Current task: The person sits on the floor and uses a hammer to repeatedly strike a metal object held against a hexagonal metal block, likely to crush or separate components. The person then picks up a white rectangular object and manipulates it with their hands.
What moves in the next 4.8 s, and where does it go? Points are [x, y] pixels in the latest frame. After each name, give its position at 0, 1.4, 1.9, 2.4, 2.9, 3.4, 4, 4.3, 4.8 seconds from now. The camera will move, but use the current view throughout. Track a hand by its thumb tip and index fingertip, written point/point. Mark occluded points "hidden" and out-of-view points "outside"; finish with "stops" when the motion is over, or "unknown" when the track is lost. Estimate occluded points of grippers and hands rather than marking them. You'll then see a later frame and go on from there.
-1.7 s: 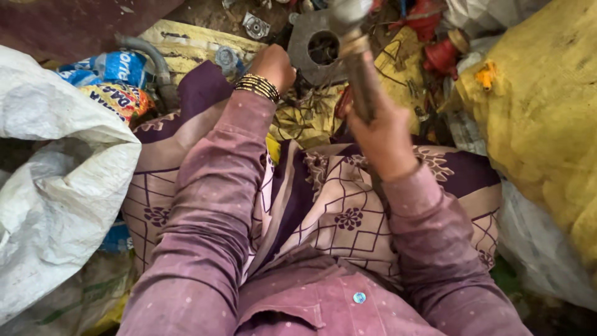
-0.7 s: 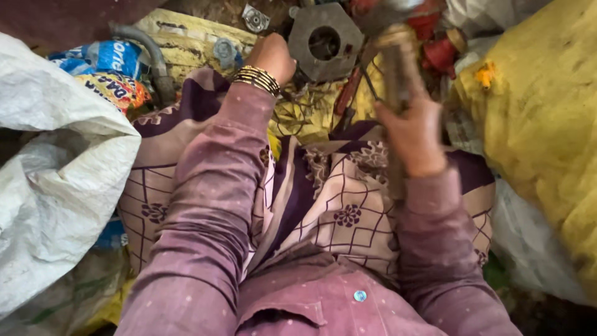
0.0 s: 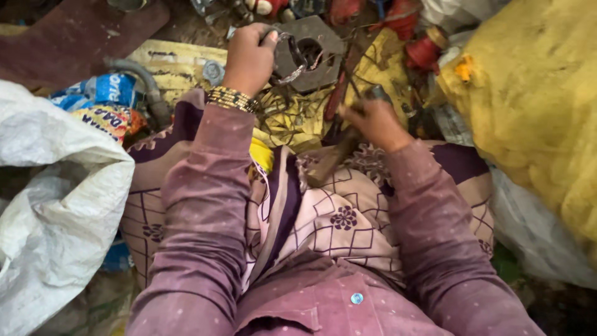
dark metal coil frame: [289, 58] [284, 69] [215, 36] [217, 37] [222, 38] [217, 29] [216, 27] [238, 31] [251, 41]
left hand: [277, 34]/[278, 35] [296, 59]/[282, 60] [224, 22]/[212, 18] [226, 21]/[211, 16] [234, 25]/[219, 18] [236, 25]/[222, 21] [229, 17]/[217, 16] [230, 9]/[222, 7] [240, 23]/[239, 29]
right hand: [343, 113]/[350, 116] [352, 75]/[360, 46] [378, 68]/[382, 56] [402, 41]/[410, 38] [334, 96]/[322, 86] [348, 79]/[349, 68] [378, 63]/[396, 25] [297, 120]/[279, 104] [293, 118]/[287, 111]

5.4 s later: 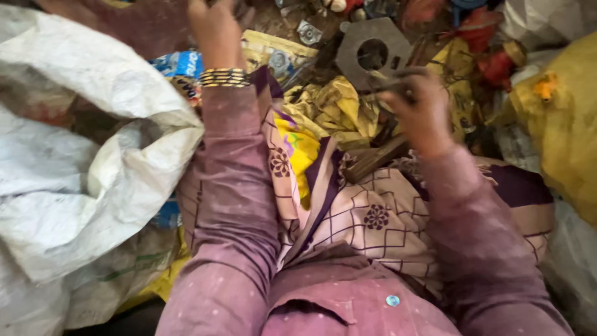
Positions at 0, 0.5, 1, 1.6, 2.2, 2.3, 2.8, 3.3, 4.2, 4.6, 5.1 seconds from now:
dark metal coil frame: [240, 13] [272, 47] [140, 243] hidden hidden hidden hidden hidden hidden hidden hidden
metal frame with wire and white strip: [392, 86] [423, 100] [432, 92] [425, 96] [408, 87] [402, 92] [386, 104] [397, 109] [382, 102] [393, 100] [385, 115]
left hand: outside [270, 37]/[265, 25] [146, 254]/[132, 249] [210, 237]/[200, 229] [403, 100]/[396, 63] [398, 97]/[390, 50] [365, 96]/[382, 85] [379, 104]/[398, 93] [379, 98]/[372, 89] [375, 93]/[369, 94] [383, 106]/[362, 126]
right hand: [384, 96]/[394, 85] [406, 100]/[412, 106] [444, 91]/[438, 94] [457, 101]/[440, 97] [425, 94]/[418, 91] [418, 98]/[411, 94] [404, 98]/[393, 102] [416, 92]/[404, 99] [403, 95]/[396, 94] [405, 94]/[404, 92] [384, 118]/[391, 107]

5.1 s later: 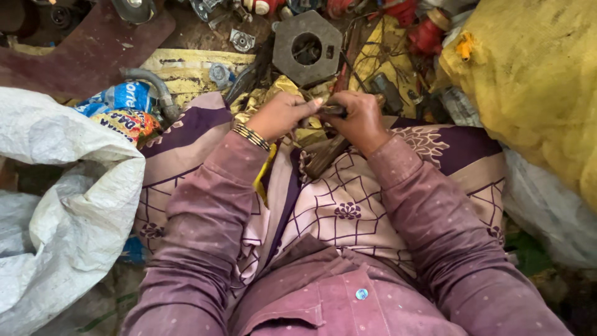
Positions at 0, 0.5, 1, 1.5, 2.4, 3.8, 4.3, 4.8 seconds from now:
metal frame with wire and white strip: [324, 110] [329, 112] [316, 95] [319, 111] [346, 86] [348, 82] [358, 84] [341, 92]
left hand: [319, 102]/[306, 125] [332, 109]/[316, 120] [303, 77]/[304, 98] [317, 96]/[320, 107] [279, 57]/[279, 62] [291, 83]/[286, 55] [306, 98]/[292, 96] [329, 127]/[330, 79]
right hand: [324, 113]/[327, 101] [328, 107]/[330, 101] [327, 102]/[334, 90] [311, 126]/[308, 92] [339, 98]/[342, 58] [339, 87]/[354, 56] [346, 85]/[358, 52] [331, 98]/[334, 64]

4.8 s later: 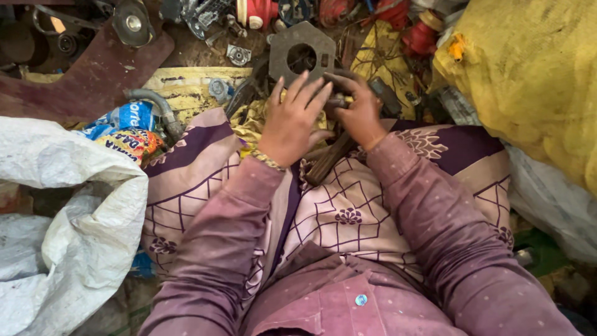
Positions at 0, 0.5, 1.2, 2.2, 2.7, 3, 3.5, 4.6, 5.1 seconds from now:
wooden-handled hammer: [342, 147] [342, 147] [342, 147] [342, 147] [342, 147] [342, 147] [342, 147] [342, 147] [349, 130]
metal frame with wire and white strip: [336, 99] [329, 100] [338, 114] [329, 94] [327, 95] [336, 97] [333, 95] [274, 67] [297, 71]
left hand: [325, 133]/[323, 87] [311, 113]/[324, 101] [344, 126]/[333, 131] [317, 115]/[320, 109] [319, 118]/[321, 106] [323, 120]/[327, 113] [321, 114]/[325, 104] [269, 82]/[258, 45] [280, 99]/[285, 97]
right hand: [327, 105]/[328, 72] [345, 84]/[335, 74] [348, 86]/[339, 93] [349, 74]/[333, 82] [340, 88]/[338, 77] [341, 95]/[339, 79] [346, 101]/[336, 76] [377, 82]/[375, 76] [366, 100]/[365, 100]

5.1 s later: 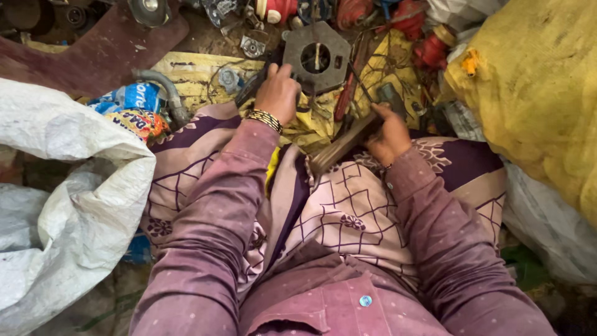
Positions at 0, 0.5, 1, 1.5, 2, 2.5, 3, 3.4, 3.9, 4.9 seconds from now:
wooden-handled hammer: [359, 131] [383, 97] [340, 109] [331, 109] [325, 108] [341, 101] [346, 101] [369, 98] [382, 125] [406, 134]
metal frame with wire and white strip: [312, 67] [307, 72] [303, 76] [301, 83] [301, 87] [308, 83] [307, 81] [307, 75] [327, 116] [320, 96]
left hand: [291, 94]/[296, 92] [289, 91]/[289, 89] [288, 91]/[288, 91] [288, 94]/[289, 93] [287, 97]/[288, 95] [288, 95]/[289, 94] [287, 96]/[290, 91] [286, 91]/[287, 91] [312, 125]/[322, 123] [333, 87]/[333, 79]
right hand: [376, 103]/[374, 104] [369, 118]/[384, 90] [326, 126]/[344, 77] [321, 120]/[332, 80] [322, 121]/[332, 82] [330, 116]/[347, 72] [339, 114]/[360, 73] [360, 105]/[370, 82] [387, 82]/[387, 85] [381, 85]/[376, 83]

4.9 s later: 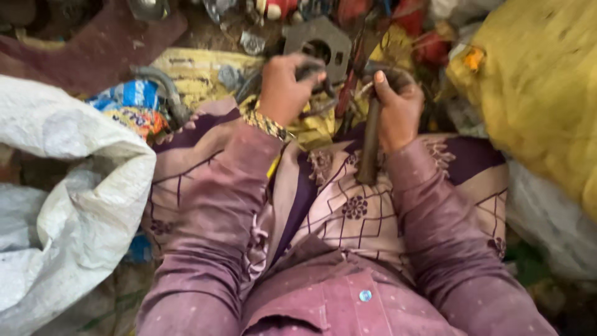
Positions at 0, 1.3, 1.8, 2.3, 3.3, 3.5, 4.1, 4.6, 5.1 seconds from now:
metal frame with wire and white strip: [315, 91] [294, 91] [308, 87] [304, 102] [312, 111] [284, 92] [283, 89] [275, 97] [306, 111]
thin copper wire strand: [366, 87] hidden hidden [352, 84] [339, 102] [370, 81] [379, 78] [377, 84] [330, 105]
left hand: [328, 82]/[328, 74] [297, 76]/[304, 72] [306, 69]/[317, 69] [318, 80]/[308, 94] [305, 60]/[291, 86] [290, 56]/[282, 86] [275, 39]/[270, 84] [268, 51]/[261, 84] [273, 63]/[270, 86]
right hand: [376, 79]/[371, 77] [398, 65]/[399, 57] [343, 110]/[340, 107] [378, 78]/[380, 92] [376, 88]/[379, 91] [379, 70]/[381, 85] [387, 71]/[384, 90] [393, 77]/[382, 91] [375, 89]/[374, 92]

